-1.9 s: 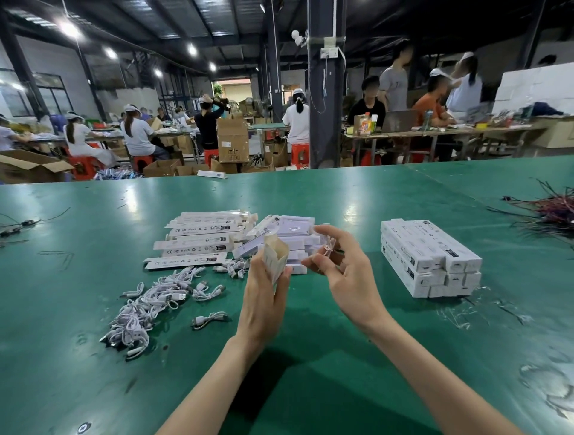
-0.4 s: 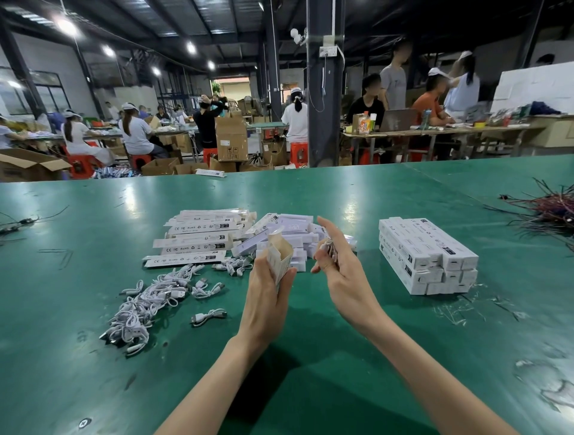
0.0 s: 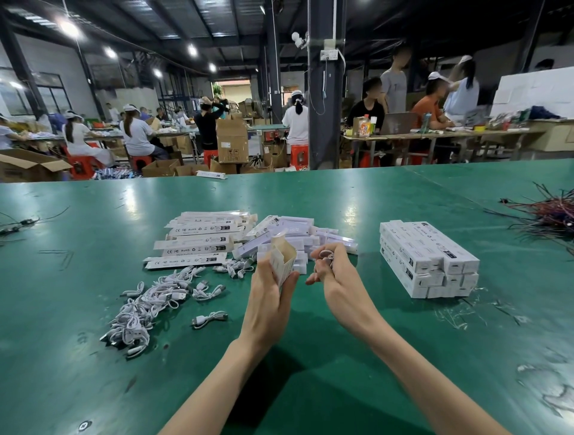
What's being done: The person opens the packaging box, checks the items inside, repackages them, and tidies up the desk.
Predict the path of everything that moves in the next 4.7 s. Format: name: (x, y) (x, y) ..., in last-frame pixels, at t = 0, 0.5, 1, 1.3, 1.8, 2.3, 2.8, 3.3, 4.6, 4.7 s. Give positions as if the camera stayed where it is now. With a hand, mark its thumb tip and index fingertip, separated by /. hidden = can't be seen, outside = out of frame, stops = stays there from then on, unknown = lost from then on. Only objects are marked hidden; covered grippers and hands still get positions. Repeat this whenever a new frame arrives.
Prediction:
white printed packaging box: (282, 258) (284, 259) (285, 260) (291, 252) (301, 255) (301, 268) (300, 269) (298, 268) stops
coiled white USB cable: (326, 257) (327, 257) (329, 258) (328, 252) (329, 243) (308, 251) hidden hidden hidden hidden
left hand: (297, 271)/(283, 263) (295, 271)/(283, 263) (298, 270)/(285, 266) (294, 268)/(279, 239) (304, 278)/(309, 246) (312, 282)/(304, 251) (311, 281)/(299, 251) (308, 281)/(296, 252) (301, 278)/(293, 254) (303, 274)/(290, 253)
right hand: (319, 257)/(312, 258) (316, 252)/(317, 275) (321, 255)/(310, 255) (315, 256)/(318, 233) (332, 241)/(329, 213) (328, 257)/(318, 242) (322, 257)/(310, 245) (315, 257)/(316, 255) (303, 273)/(304, 279) (301, 278)/(300, 277)

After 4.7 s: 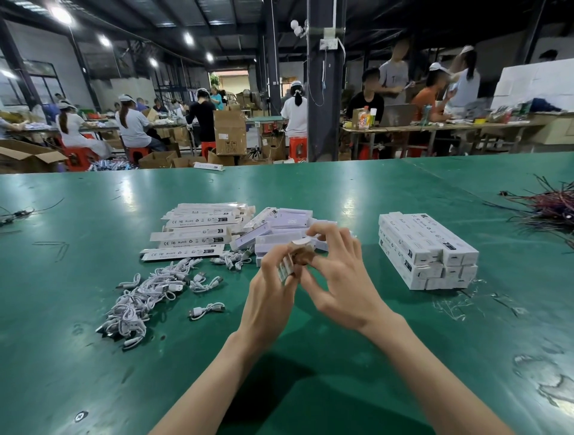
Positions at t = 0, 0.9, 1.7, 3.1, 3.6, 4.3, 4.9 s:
white printed packaging box: (293, 261) (301, 260) (316, 267) (415, 190) (449, 224) stops
left hand: (301, 265)/(288, 244) (288, 244)/(285, 245) (300, 255)/(298, 255) (315, 276)/(312, 244) (319, 280)/(317, 259) (262, 241)/(267, 235) (202, 254)/(215, 242)
right hand: (299, 269)/(298, 268) (297, 282)/(285, 236) (317, 283)/(311, 253) (421, 185)/(441, 172) (455, 234)/(466, 226) (452, 237)/(458, 222) (342, 289)/(339, 284)

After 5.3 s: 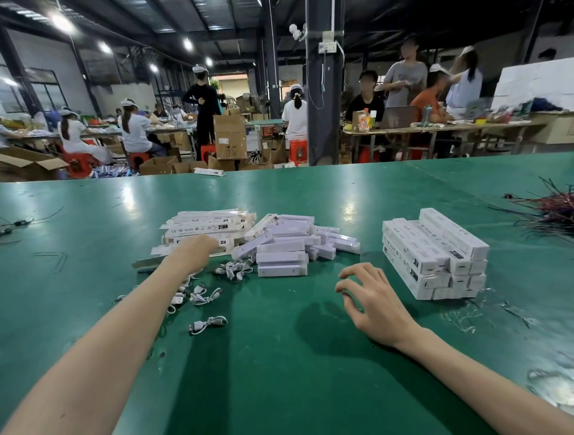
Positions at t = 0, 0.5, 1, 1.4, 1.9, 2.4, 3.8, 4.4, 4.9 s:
white printed packaging box: (179, 258) (349, 276) (351, 280) (358, 287) (370, 312) (379, 330) (406, 339) (405, 343) (412, 348)
left hand: (200, 247)/(210, 251) (352, 280)/(354, 254) (350, 287)/(348, 268) (339, 274)/(322, 243) (333, 268)/(323, 249) (331, 273)/(330, 266) (335, 269)/(345, 273) (333, 283)/(336, 289) (343, 297)/(343, 297)
right hand: (347, 298)/(341, 291) (329, 302)/(332, 265) (342, 294)/(333, 273) (342, 304)/(320, 274) (330, 307)/(329, 264) (341, 319)/(332, 252) (366, 334)/(336, 278) (343, 304)/(340, 269) (346, 300)/(334, 274)

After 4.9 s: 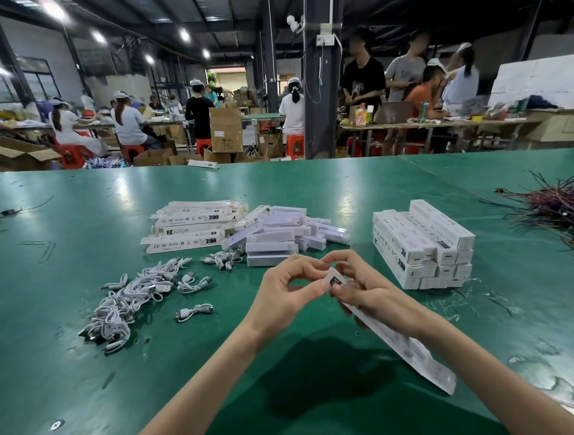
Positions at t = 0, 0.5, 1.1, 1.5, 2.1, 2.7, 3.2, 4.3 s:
white printed packaging box: (387, 329) (340, 311) (318, 281) (339, 258) (338, 264) (340, 258) (339, 265) (332, 254)
pale lavender light bar: (270, 247) (270, 247) (270, 247) (270, 247) (272, 248) (312, 263) (299, 256) hidden
left hand: (327, 284)/(326, 284) (343, 313)/(352, 281) (328, 291)/(326, 250) (262, 263)/(278, 237) (249, 252)/(254, 235) (282, 278)/(292, 251) (255, 280)/(274, 247) (210, 304)/(212, 286)
right hand: (330, 287)/(319, 262) (340, 272)/(333, 265) (316, 296)/(317, 257) (328, 289)/(329, 269) (328, 289)/(330, 271) (335, 286)/(333, 268) (334, 282)/(333, 262) (333, 286)/(330, 267)

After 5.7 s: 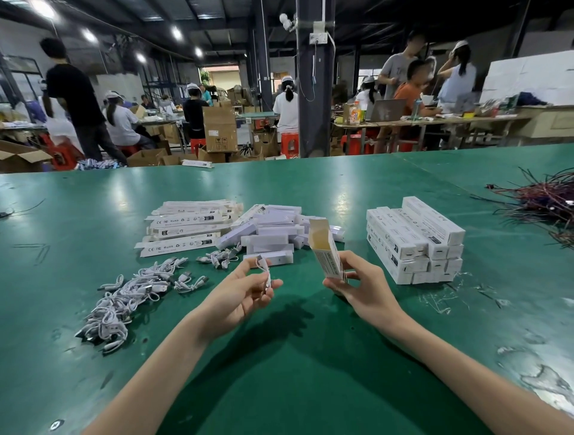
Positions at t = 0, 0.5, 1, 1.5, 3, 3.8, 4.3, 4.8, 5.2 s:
white printed packaging box: (326, 252) (328, 252) (337, 259) (332, 265) (324, 257) (372, 311) (368, 321) (363, 320) (364, 323)
coiled white USB cable: (265, 274) (264, 275) (304, 245) hidden hidden hidden hidden hidden hidden
left hand: (268, 275)/(270, 265) (266, 272)/(275, 269) (311, 247)/(309, 242) (291, 266)/(306, 250) (301, 250)/(283, 226) (318, 273)/(325, 262) (307, 261)/(306, 262) (310, 273)/(313, 271) (312, 274)/(312, 277)
right hand: (325, 281)/(324, 260) (329, 279)/(327, 258) (331, 277)/(331, 256) (329, 277)/(328, 257) (337, 282)/(323, 258) (338, 296)/(322, 261) (327, 302)/(315, 272) (321, 306)/(316, 268) (321, 305)/(315, 271)

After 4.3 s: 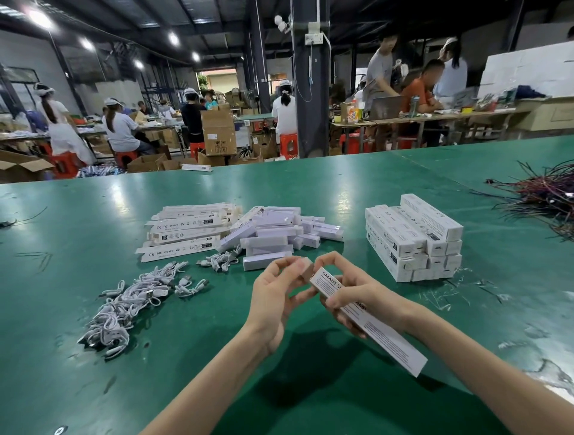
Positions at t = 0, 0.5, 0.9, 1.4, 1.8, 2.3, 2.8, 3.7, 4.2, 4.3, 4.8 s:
white printed packaging box: (368, 320) (363, 320) (363, 322) (370, 319) (389, 207) (403, 216) (407, 218) (418, 214) stops
left hand: (305, 262)/(304, 263) (308, 274)/(312, 272) (310, 275)/(310, 278) (316, 278)/(321, 270) (325, 285)/(311, 251) (325, 290)/(319, 263) (322, 290)/(315, 265) (189, 242)/(196, 223) (190, 222)/(200, 206) (192, 222)/(201, 208) (203, 229)/(196, 225)
right hand: (326, 303)/(313, 273) (321, 307)/(315, 269) (320, 306)/(314, 272) (325, 295)/(311, 266) (421, 191)/(439, 165) (413, 230)/(417, 226) (421, 228)/(431, 221) (363, 245)/(361, 233) (325, 262)/(319, 255) (325, 261)/(321, 256) (326, 262)/(323, 259)

